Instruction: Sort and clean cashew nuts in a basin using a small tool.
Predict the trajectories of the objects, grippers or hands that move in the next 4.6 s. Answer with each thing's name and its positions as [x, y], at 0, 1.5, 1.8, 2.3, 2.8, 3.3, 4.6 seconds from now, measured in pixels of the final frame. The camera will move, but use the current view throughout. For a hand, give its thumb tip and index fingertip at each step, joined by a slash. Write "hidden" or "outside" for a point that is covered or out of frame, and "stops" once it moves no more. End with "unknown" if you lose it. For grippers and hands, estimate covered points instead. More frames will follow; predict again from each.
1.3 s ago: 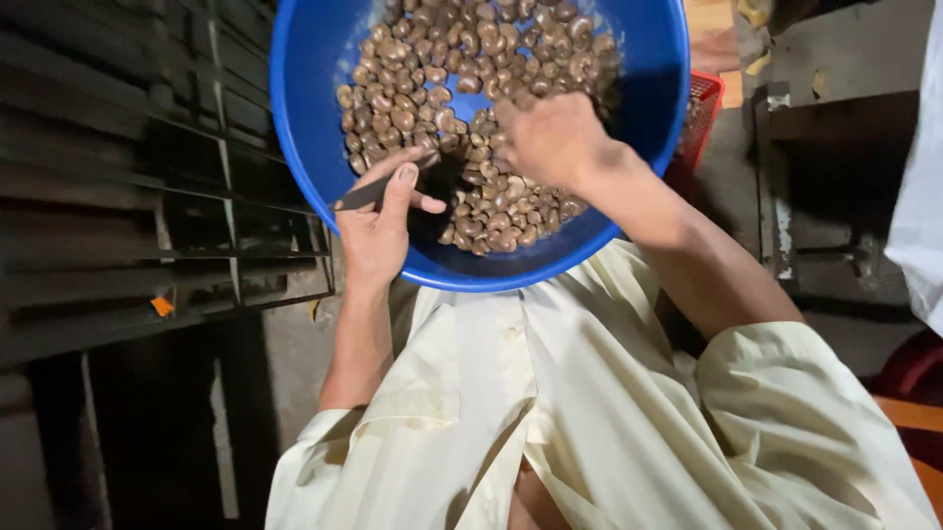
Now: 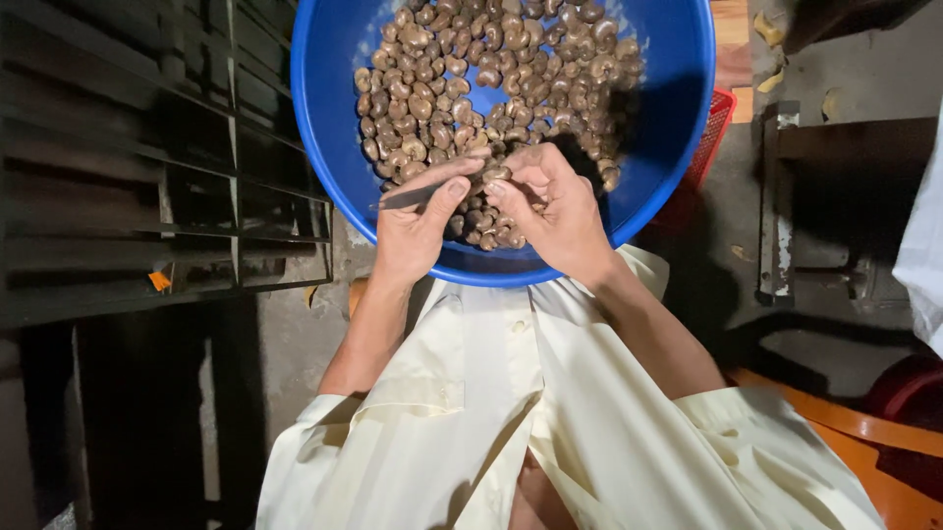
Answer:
small dark metal knife: [417, 194] [435, 212] [431, 209] [428, 211] [425, 205] [425, 206] [425, 188]
left hand: [464, 179]/[478, 166] [484, 203]/[493, 187] [481, 197]/[493, 179] [481, 201]/[492, 185] [474, 193]/[486, 178] [476, 194]/[484, 178] [450, 178]/[465, 164]
right hand: [498, 187]/[504, 166] [507, 194]/[498, 145] [508, 198]/[495, 147] [507, 198]/[494, 143] [515, 190]/[495, 145] [515, 189]/[497, 147] [763, 90]/[761, 101]

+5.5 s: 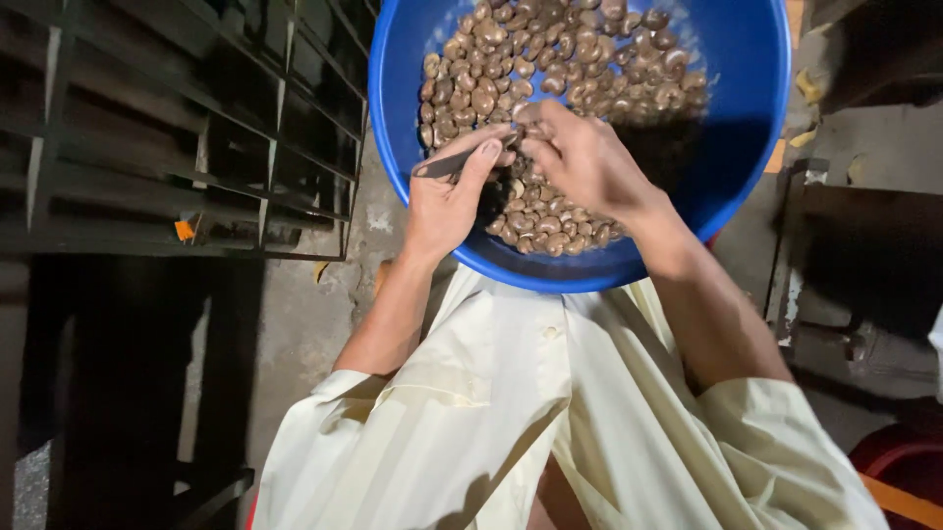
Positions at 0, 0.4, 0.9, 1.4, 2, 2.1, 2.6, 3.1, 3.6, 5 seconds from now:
small dark metal knife: [458, 159] [486, 184] [486, 189] [488, 187] [489, 186] [484, 184] [478, 183] [480, 194] [479, 193] [480, 170]
brown cashew nut: [520, 132] [558, 167] [562, 178] [560, 181] [561, 179] [559, 179] [559, 174] [559, 181] [562, 178] hidden
left hand: [492, 145]/[504, 127] [533, 177]/[545, 165] [537, 189]/[545, 176] [540, 188]/[548, 176] [541, 190]/[548, 178] [535, 186]/[543, 175] [530, 186]/[539, 175] [536, 194]/[542, 180] [534, 197]/[542, 182] [513, 167]/[521, 151]
right hand: [526, 148]/[528, 136] [548, 188]/[558, 145] [551, 197]/[564, 157] [546, 198]/[565, 162] [548, 193]/[567, 159] [547, 193]/[566, 159] [553, 198]/[560, 162] [558, 200]/[559, 160] [559, 200]/[563, 156] [727, 60]/[716, 39]

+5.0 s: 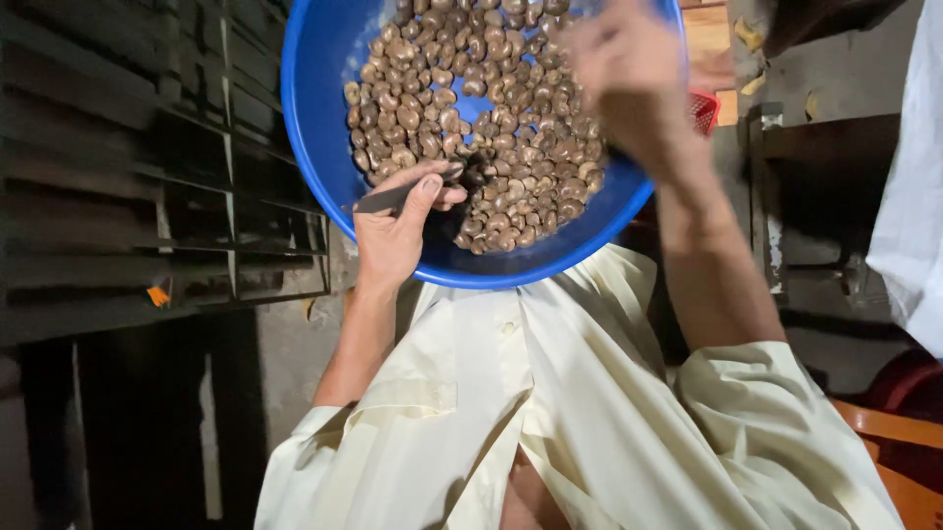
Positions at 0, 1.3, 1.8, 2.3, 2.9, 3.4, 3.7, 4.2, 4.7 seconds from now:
left hand: [434, 183]/[440, 166] [448, 185]/[454, 168] [447, 187]/[456, 172] [440, 181]/[451, 167] [452, 192]/[461, 177] [450, 191]/[460, 178] [442, 186]/[451, 172] [440, 183]/[450, 167] [450, 195]/[460, 179]
right hand: [613, 45]/[600, 27] [473, 182]/[473, 153] [478, 189]/[479, 158] [483, 183]/[474, 150] [479, 190]/[478, 158] stops

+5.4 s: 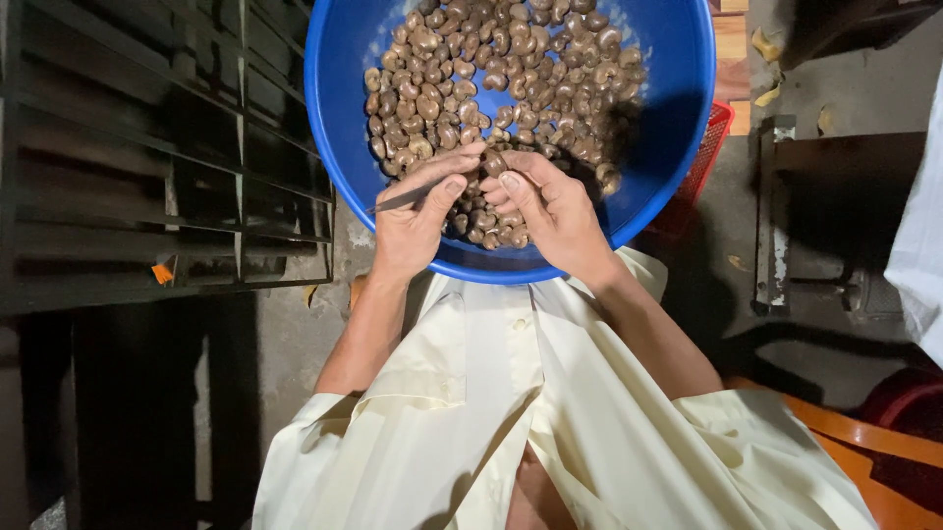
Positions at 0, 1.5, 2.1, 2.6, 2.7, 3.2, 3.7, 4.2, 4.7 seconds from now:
small dark metal knife: [418, 193] [420, 192] [417, 189] [421, 191] [425, 196] [421, 191] [421, 194] [420, 180] [409, 176]
left hand: [465, 177]/[478, 162] [470, 180]/[481, 170] [467, 180]/[478, 171] [470, 182]/[480, 173] [474, 184]/[485, 175] [468, 182]/[480, 174] [466, 179]/[475, 166] [448, 169]/[457, 148] [434, 158]/[442, 139]
right hand: [509, 177]/[496, 158] [506, 187]/[495, 149] [504, 190]/[495, 154] [504, 191]/[498, 153] [505, 192]/[500, 155] [499, 193]/[498, 154] [505, 188]/[508, 151] [770, 104]/[783, 94] [660, 106]/[643, 99]

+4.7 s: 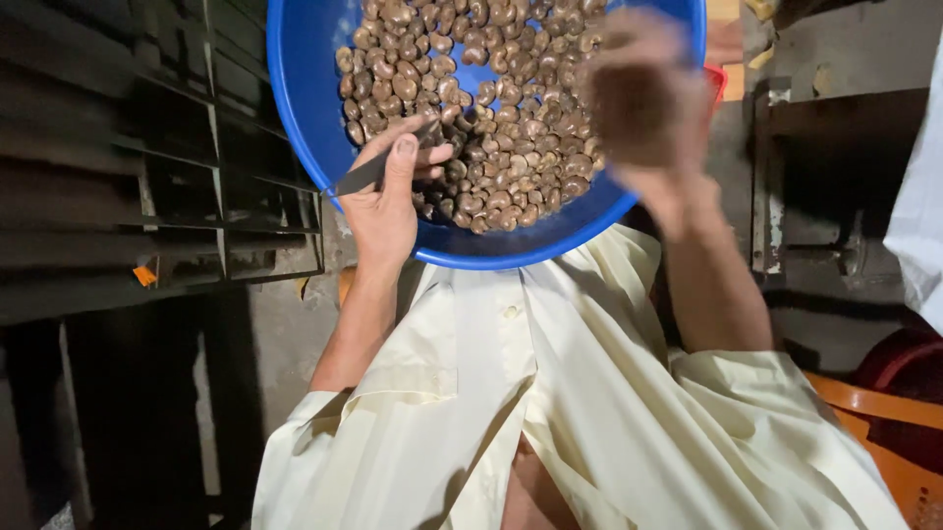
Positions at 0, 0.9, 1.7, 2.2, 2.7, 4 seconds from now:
small dark metal knife: [385, 165] [374, 166] [397, 180] stops
brown cashew nut: hidden [449, 122] [474, 148] [479, 142] [481, 151] [478, 154]
left hand: [409, 145]/[417, 124] [398, 142]/[410, 119] [445, 160]/[460, 146] [455, 164]/[465, 149] [454, 168]/[464, 152] [450, 167]/[457, 153]
right hand: [643, 78]/[625, 72] [461, 144]/[459, 116] [479, 167]/[477, 127] [485, 161]/[484, 120] [478, 164]/[479, 129] [473, 169]/[484, 141]

